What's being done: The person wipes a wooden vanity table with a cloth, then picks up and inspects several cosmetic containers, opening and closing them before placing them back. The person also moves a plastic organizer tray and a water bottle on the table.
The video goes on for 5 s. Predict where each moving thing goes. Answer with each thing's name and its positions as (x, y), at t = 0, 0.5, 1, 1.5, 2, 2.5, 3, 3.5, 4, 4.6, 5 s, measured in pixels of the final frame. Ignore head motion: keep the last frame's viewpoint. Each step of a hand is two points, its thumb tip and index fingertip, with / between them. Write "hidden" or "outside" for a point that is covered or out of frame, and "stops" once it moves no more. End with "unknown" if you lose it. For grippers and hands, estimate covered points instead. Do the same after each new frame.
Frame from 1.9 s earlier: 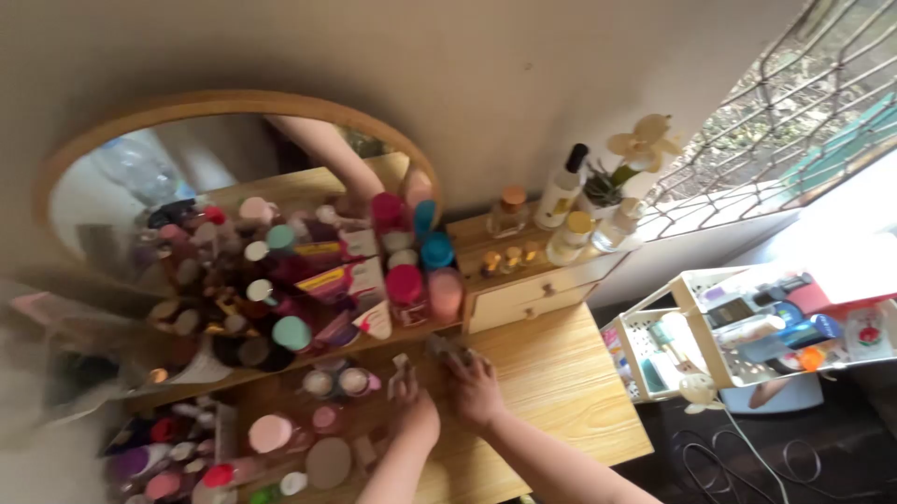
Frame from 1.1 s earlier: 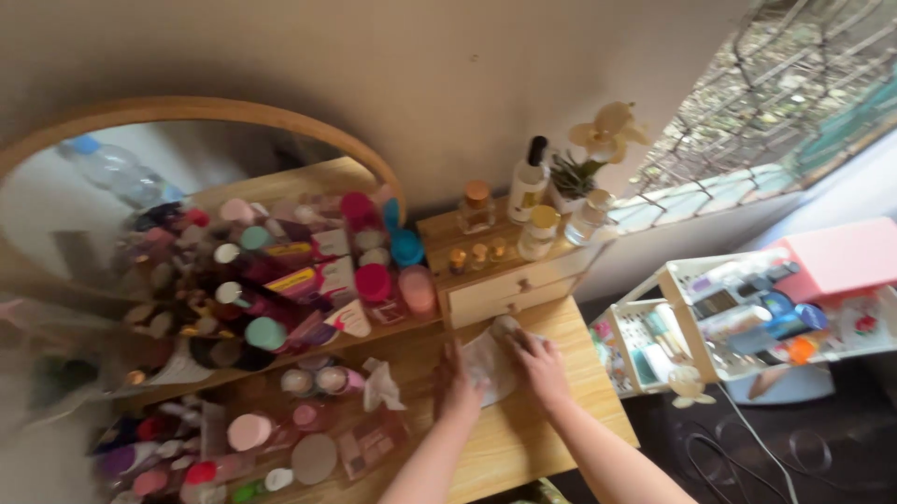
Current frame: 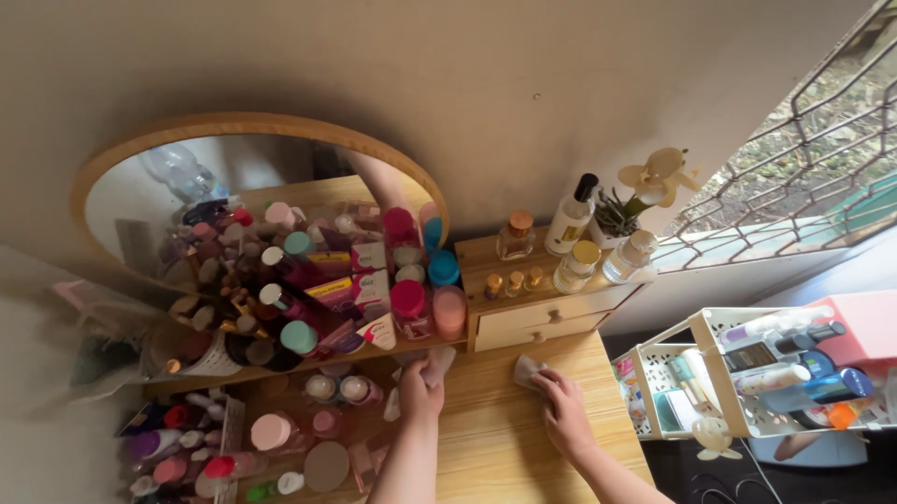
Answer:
grey wiping cloth: (528, 372) (508, 370) (477, 362) (572, 334) (510, 359) (560, 362) (624, 389) (492, 408) (582, 402) (663, 416) (501, 427)
flat translucent packet: (436, 364) (446, 353) (443, 350) (441, 348) stops
left hand: (424, 357)/(417, 354) (433, 347)/(419, 341) (454, 371)/(447, 367) (474, 418)/(471, 381) (476, 423)/(472, 383) (458, 409)/(472, 377) (453, 410)/(464, 380) (467, 430)/(467, 395) (463, 463)/(471, 425) (468, 442)/(475, 417) (470, 450)/(477, 433)
right hand: (548, 405)/(531, 376) (530, 400)/(510, 372) (483, 392)/(470, 370) (583, 365)/(571, 332) (526, 383)/(519, 370) (563, 382)/(549, 365) (621, 408)/(623, 399) (505, 433)/(495, 411) (577, 429)/(574, 409) (645, 431)/(637, 401) (532, 433)/(503, 424)

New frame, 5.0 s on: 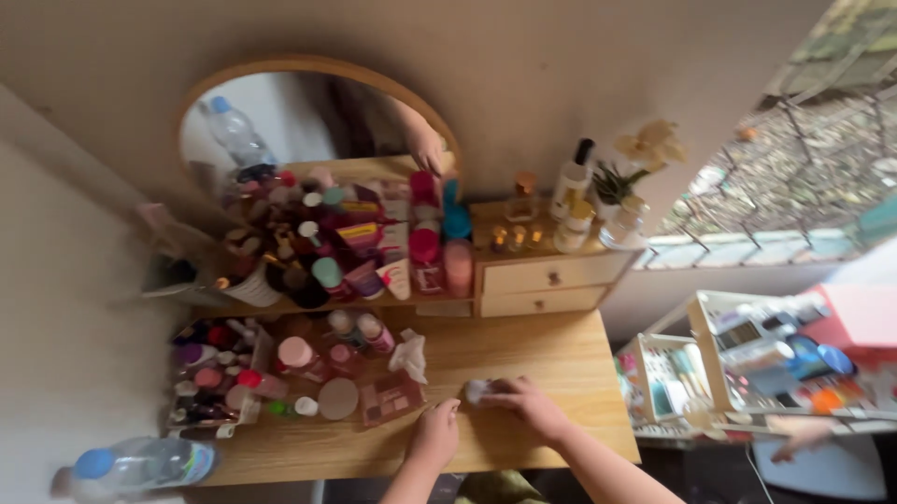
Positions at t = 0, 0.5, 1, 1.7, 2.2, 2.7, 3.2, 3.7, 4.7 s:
grey wiping cloth: (478, 392) (506, 315) (414, 317) (403, 412) (449, 405) (459, 409) (447, 376) (436, 346) (409, 391)
crumpled white tissue: (408, 356) (408, 356) (389, 354) (388, 346) (419, 329) (426, 336) (426, 336) (398, 353) (386, 371)
pink eyeshadow palette: (391, 399) (391, 399) (391, 399) (391, 399) (391, 399) (430, 381) (540, 357) (517, 362) (517, 362)
left hand: (450, 413)/(459, 400) (408, 407)/(399, 374) (400, 394)/(406, 365) (395, 415)/(401, 360) (417, 374)/(426, 334) (439, 409)/(428, 360) (543, 380)/(537, 337) (396, 374)/(406, 341) (381, 411)/(379, 411)
right hand: (506, 401)/(480, 389) (518, 343)/(504, 316) (446, 370)/(437, 344) (456, 428)/(440, 418) (494, 430)/(469, 412) (492, 435)/(472, 415) (498, 443)/(481, 421) (468, 370)/(464, 348) (447, 399)/(434, 378)

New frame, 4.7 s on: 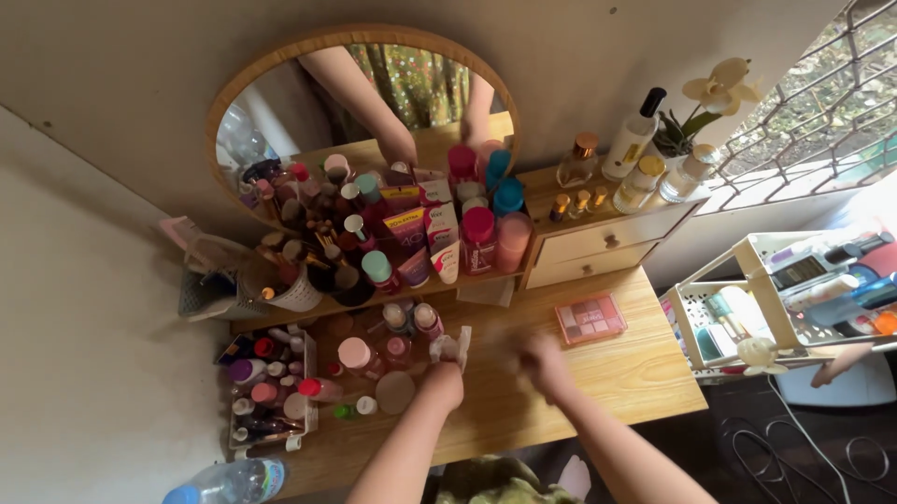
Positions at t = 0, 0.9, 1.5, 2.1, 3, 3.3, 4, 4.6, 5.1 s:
grey wiping cloth: (524, 364) (469, 379) (490, 369) stops
pink bottle with white cap: (428, 321) (417, 315) (452, 300) (540, 303) (591, 289) (579, 282) (579, 272) (554, 265) (554, 265)
teal bottle with white cap: (397, 318) (397, 318) (397, 318) (397, 318) (532, 293) (537, 287) (547, 273) (527, 269) (527, 269)
large pink bottle with wide pale cap: (360, 356) (360, 356) (360, 356) (360, 356) (360, 356) (360, 356) (360, 356) (351, 348) (344, 343)
small pink bottle with pink cap: (398, 350) (398, 350) (398, 350) (398, 350) (398, 350) (398, 350) (398, 350) (398, 350) (381, 338)
left hand: (451, 388)/(447, 388) (437, 337)/(437, 330) (470, 311)/(458, 294) (508, 287)/(480, 268) (533, 299)/(517, 276) (559, 289)/(542, 268) (550, 288)/(530, 266) (370, 355)/(338, 320) (362, 353)/(339, 318)
right hand: (521, 367)/(506, 348) (473, 393)/(457, 368) (559, 345)/(555, 314) (530, 319)/(536, 283) (579, 300)/(589, 271) (571, 295)/(580, 265) (572, 285)/(591, 256) (465, 334)/(451, 321) (385, 355)/(386, 333)

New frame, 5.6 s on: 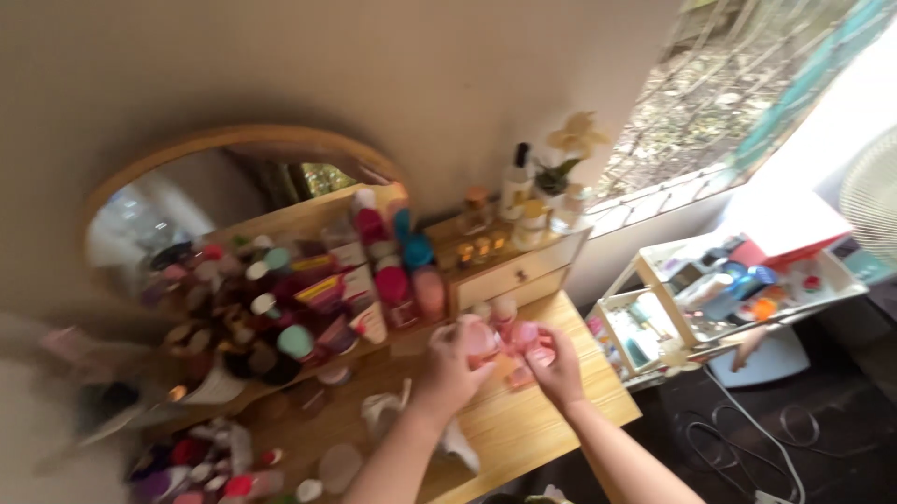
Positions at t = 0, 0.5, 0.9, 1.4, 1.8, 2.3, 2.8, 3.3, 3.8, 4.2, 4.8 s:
large pink bottle with wide pale cap: (478, 340) (540, 306) (544, 302) (537, 295) stops
small pink bottle with pink cap: (527, 339) (563, 303) (557, 290) stops
small jar with pale pink lid: (334, 374) (334, 374) (334, 374) (334, 374) (334, 374) (334, 374) (334, 374) (334, 374) (339, 379) (343, 385) (353, 419)
left hand: (497, 362)/(480, 318) (538, 323)/(541, 288) (557, 317)/(554, 278) (441, 418)/(403, 394) (401, 423)/(379, 400) (400, 343)/(400, 334) (408, 332)/(407, 333) (378, 374)/(367, 361) (355, 364)/(357, 375) (364, 396)/(361, 395) (349, 364)/(339, 349)
right hand: (525, 348)/(533, 325) (561, 315)/(562, 291) (571, 307)/(577, 273) (487, 406)/(477, 403) (432, 367)/(422, 357) (434, 352)/(431, 335) (445, 362)/(432, 324) (440, 374)/(423, 355) (457, 383)/(440, 350) (457, 390)/(449, 364) (478, 404)/(468, 386)

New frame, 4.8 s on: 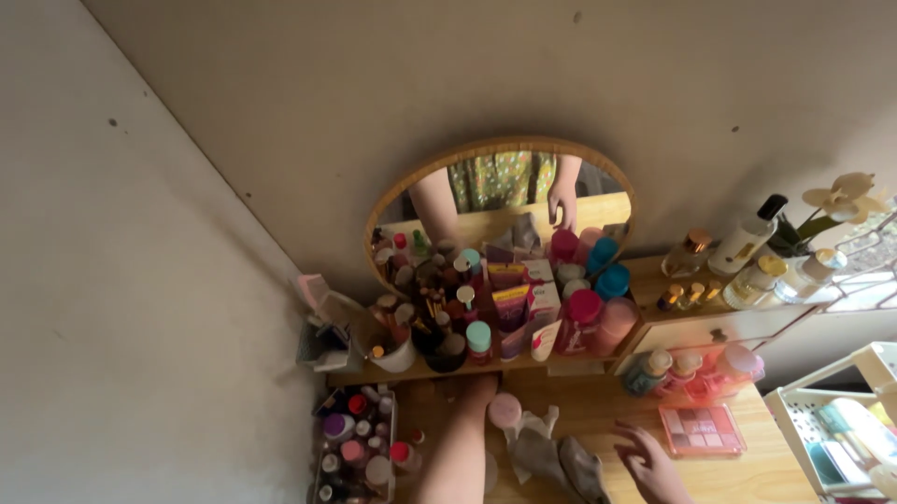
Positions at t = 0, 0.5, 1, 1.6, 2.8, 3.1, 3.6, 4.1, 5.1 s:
grey wiping cloth: (563, 463) (563, 463) (563, 463) (575, 475) (649, 459) stops
crumpled white tissue: (533, 427) (533, 427) (533, 427) (533, 427) (449, 415) (445, 419) (494, 404) (557, 384) (549, 364)
small jar with pale pink lid: (505, 410) (505, 410) (505, 410) (515, 426) (505, 458) stops
small jar with blue lid: hidden (512, 395) (512, 395) (512, 395) (520, 408) (523, 404) (543, 419) (560, 427) (611, 440)
round black compact: hidden hidden (483, 377) (491, 396) (483, 395) stops
left hand: (498, 362)/(490, 345) (483, 359)/(473, 344) (485, 383)/(479, 369) (511, 423)/(503, 398) (453, 415)/(443, 396) (442, 417)/(441, 401) (550, 393)/(535, 411) (561, 418)/(566, 394) (560, 387)/(553, 367)
right hand: (617, 448)/(609, 426) (607, 435)/(599, 411) (552, 435)/(539, 407) (546, 478)/(545, 418) (522, 423)/(512, 384) (522, 413)/(517, 378) (539, 438)/(546, 373) (541, 419)/(560, 364) (567, 426)/(581, 348)

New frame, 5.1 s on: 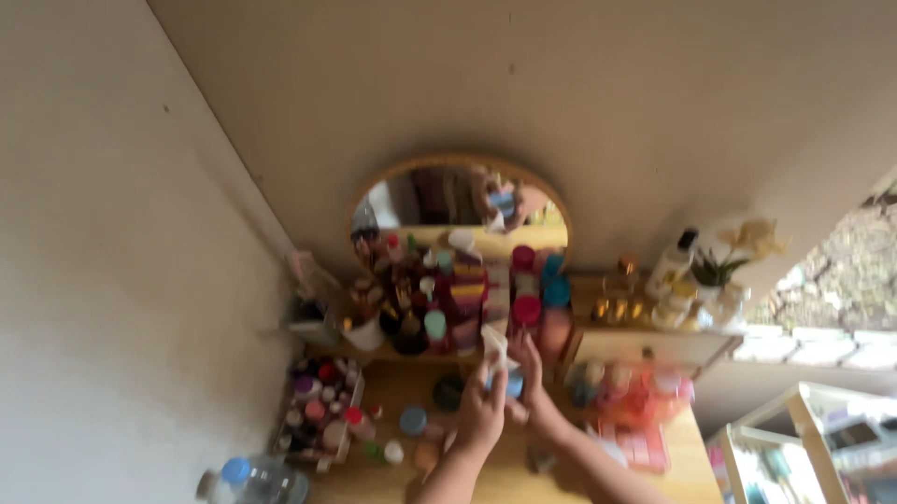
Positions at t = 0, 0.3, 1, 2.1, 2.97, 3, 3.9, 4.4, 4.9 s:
crumpled white tissue: (495, 350) (481, 354) (474, 361) (470, 380) (449, 394) (449, 395) (430, 418) (403, 418) (447, 397)
small jar with blue lid: (507, 382) (504, 376) (476, 373) (498, 384) (461, 359) (462, 360) (486, 372) (496, 425) hidden
round black compact: (450, 392) (450, 392) (450, 392) (450, 392) (450, 392) (450, 392) (450, 392) (446, 389) (480, 401)
left hand: (502, 372)/(502, 358) (494, 363)/(499, 359) (496, 392)/(486, 361) (465, 386)/(472, 381) (458, 332)/(469, 354) (459, 329)/(470, 354) (455, 361)/(453, 379) (458, 394)/(435, 391) (476, 399)/(471, 380)
right hand: (501, 402)/(524, 339) (495, 382)/(508, 344) (503, 364)/(492, 353) (517, 360)/(492, 372) (485, 381)/(486, 335) (482, 382)/(484, 335) (492, 384)/(498, 367) (503, 435)/(507, 429) (503, 374)/(479, 379)

